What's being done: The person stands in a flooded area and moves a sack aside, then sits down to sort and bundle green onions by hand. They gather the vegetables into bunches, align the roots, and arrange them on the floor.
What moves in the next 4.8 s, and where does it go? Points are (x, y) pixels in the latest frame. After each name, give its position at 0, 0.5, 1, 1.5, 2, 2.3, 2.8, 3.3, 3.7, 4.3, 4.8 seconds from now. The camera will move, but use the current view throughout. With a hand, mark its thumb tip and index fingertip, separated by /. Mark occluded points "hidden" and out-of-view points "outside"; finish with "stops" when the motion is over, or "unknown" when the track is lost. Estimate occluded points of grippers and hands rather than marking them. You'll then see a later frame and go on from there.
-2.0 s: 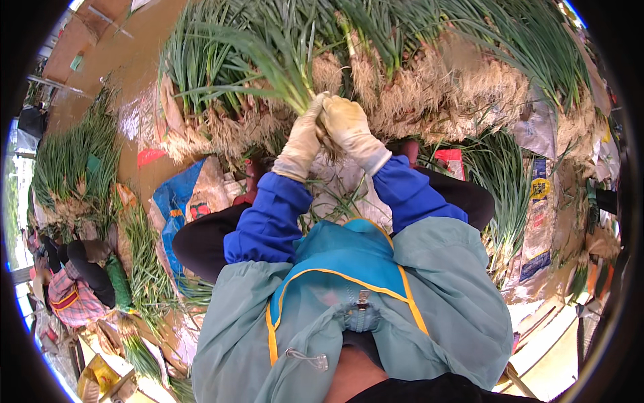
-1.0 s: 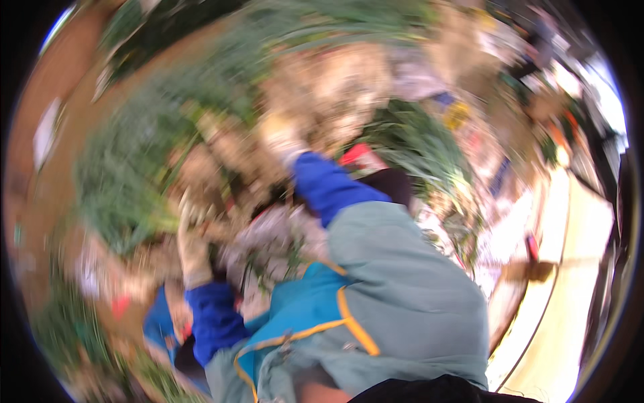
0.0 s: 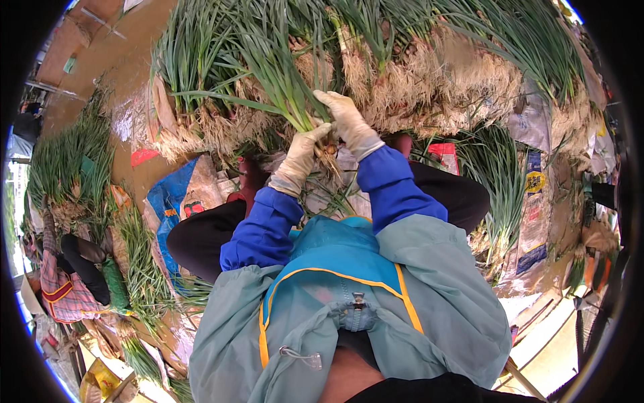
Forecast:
bunch of green onions: (288, 98) (293, 101) (226, 102) (300, 92) (300, 111) (271, 100) (270, 106) (210, 79) (250, 67) (295, 99) (292, 121)
left hand: (328, 126)/(327, 129) (333, 138)/(331, 142) (271, 113)/(273, 113) (331, 116)/(330, 121) (328, 139)/(324, 144) (299, 126)/(307, 119) (305, 135)/(305, 133) (256, 101)/(261, 93) (293, 96)/(299, 97) (315, 134)/(325, 127) (321, 162)/(320, 149)
right hand: (319, 89)/(313, 92) (330, 85)/(322, 87) (372, 76)/(385, 74) (335, 121)/(331, 120) (321, 124)/(321, 128) (332, 156)/(329, 149) (323, 99)/(308, 101) (345, 90)/(352, 87) (331, 84)/(328, 92) (307, 107)/(307, 112) (300, 150)/(317, 144)

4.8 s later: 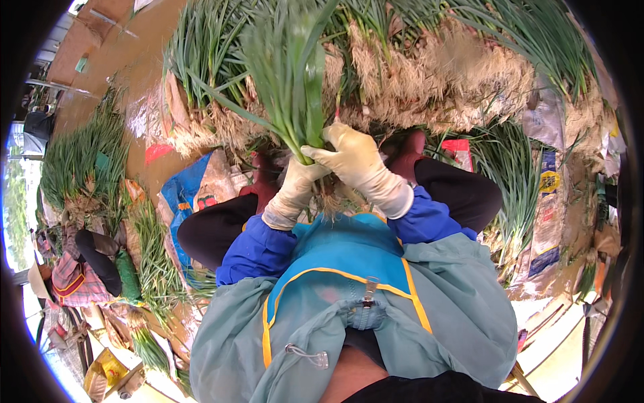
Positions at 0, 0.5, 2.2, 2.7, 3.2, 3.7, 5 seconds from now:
bunch of green onions: (296, 114) (251, 121) (224, 279) (194, 275) stops
armful of green onions: (201, 69) (201, 69) (201, 69) (204, 78) (210, 74) (345, 25) hidden
tan woven sack: (174, 99) (174, 99) (174, 99) (174, 99) (174, 99) (174, 99) (185, 76)
left hand: (329, 156)/(329, 143) (289, 149)/(289, 143) (255, 272)/(249, 283) (196, 109)/(188, 100) (210, 79)/(224, 87) (300, 8)/(306, 20) (181, 92)/(179, 91)
right hand: (309, 144)/(326, 137) (351, 171)/(354, 165) (277, 119)/(273, 115) (228, 95)/(240, 83) (207, 90)/(228, 77) (391, 8)/(390, 16) (233, 85)/(226, 71)

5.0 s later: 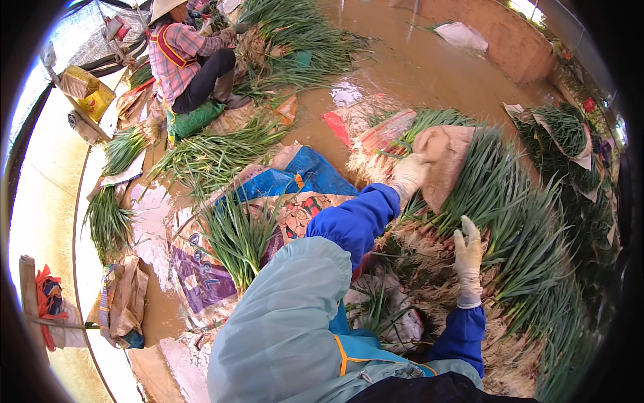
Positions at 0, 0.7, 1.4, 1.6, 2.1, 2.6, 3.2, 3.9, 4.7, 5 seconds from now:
tan woven sack: (443, 161) (483, 181) (491, 214) stops
armful of red-stemmed green onions: (408, 136) (408, 136) (423, 148) (425, 145) (424, 152) (430, 154) (470, 170) (536, 290) (530, 294) (530, 294)
left hand: (432, 167)/(430, 161) (469, 254)/(474, 248) (412, 140)/(403, 145) (411, 139)/(405, 152) (409, 140)/(407, 147) (408, 137)/(413, 148) (451, 141)/(465, 156) (534, 283)/(530, 260) (484, 272)/(487, 271) (498, 258)/(497, 264)
right hand: (459, 231)/(467, 216) (448, 193)/(443, 188) (420, 176)/(447, 176) (423, 173)/(449, 175) (416, 176)/(444, 173) (436, 168)/(449, 171) (480, 160)/(480, 160) (527, 319)/(523, 315) (523, 241)/(527, 237) (477, 281)/(479, 281)

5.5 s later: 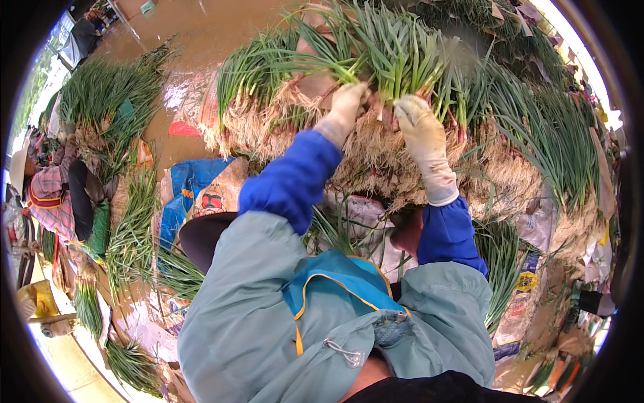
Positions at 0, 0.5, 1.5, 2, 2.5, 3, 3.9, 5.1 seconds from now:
bunch of red-stemmed green onions: (344, 73) (347, 117) (322, 86) (353, 91) (342, 125) (344, 118) (300, 116) (315, 135)
left hand: (364, 88)/(365, 94) (331, 150)/(327, 156) (332, 126)/(336, 142) (371, 114)/(373, 114) (351, 149)/(352, 158) (345, 142)/(352, 159) (311, 139)/(319, 156) (330, 150)/(331, 153)
right hand: (391, 113)/(393, 103) (345, 147)/(350, 147) (347, 168)/(349, 175) (391, 123)/(394, 126) (345, 123)/(349, 124) (356, 130)/(356, 129) (357, 140)/(349, 144) (346, 130)/(336, 131)

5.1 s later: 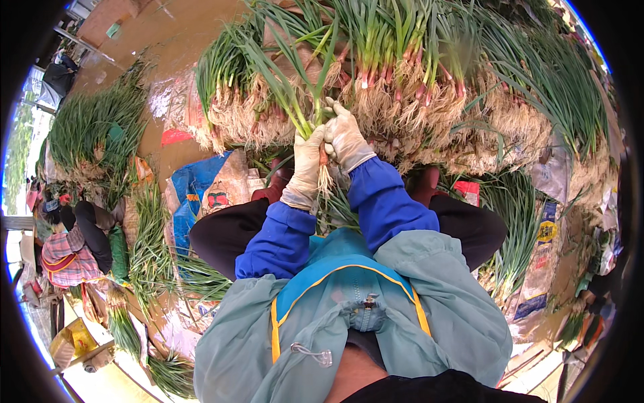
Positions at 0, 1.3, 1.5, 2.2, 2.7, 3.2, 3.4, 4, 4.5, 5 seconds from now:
bunch of red-stemmed green onions: (302, 113) (296, 113) (277, 106) (330, 91) (297, 54) (334, 100) (321, 106) (326, 113) (321, 117) (318, 117)
left hand: (320, 126)/(322, 129) (297, 132)/(312, 142) (280, 128)/(311, 120) (343, 109)/(346, 112) (317, 78)/(332, 71) (350, 116)/(360, 119) (332, 121)/(345, 121) (339, 133)/(344, 133) (337, 143)/(340, 133) (328, 129)/(333, 134)
right hand: (334, 101)/(324, 104) (300, 140)/(310, 139) (323, 118)/(331, 125) (364, 79)/(377, 83) (357, 72)/(360, 71) (357, 136)/(361, 137) (375, 125)/(373, 133) (352, 124)/(358, 129) (337, 103)/(338, 111) (357, 97)/(351, 100)

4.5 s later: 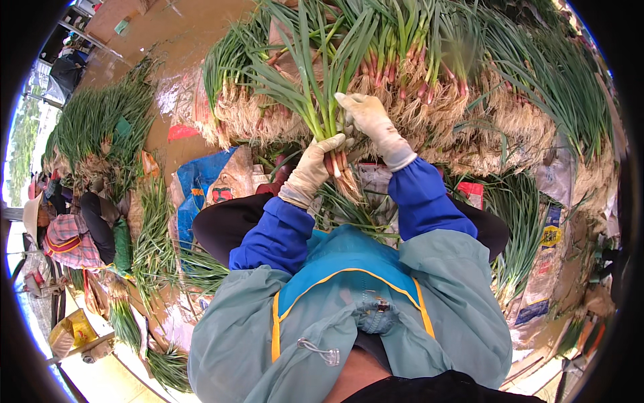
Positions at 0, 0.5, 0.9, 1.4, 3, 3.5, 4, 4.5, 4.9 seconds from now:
bunch of red-stemmed green onions: (324, 114) (321, 114) (313, 104) (188, 92) (324, 117) (201, 122) (290, 94) (339, 109) (321, 113)
left hand: (339, 139)/(342, 130) (331, 126)/(335, 131) (334, 131)/(333, 132) (193, 83)/(201, 93) (338, 138)/(345, 138) (216, 142)/(222, 119) (313, 109)/(322, 103) (362, 137)/(359, 140) (342, 131)/(343, 135)
right hand: (340, 99)/(341, 108) (359, 94)/(354, 97) (309, 116)/(320, 113) (364, 166)/(370, 164) (353, 101)/(348, 104) (356, 171)/(359, 176) (397, 42)/(401, 52) (357, 108)/(357, 111) (422, 44)/(420, 52)

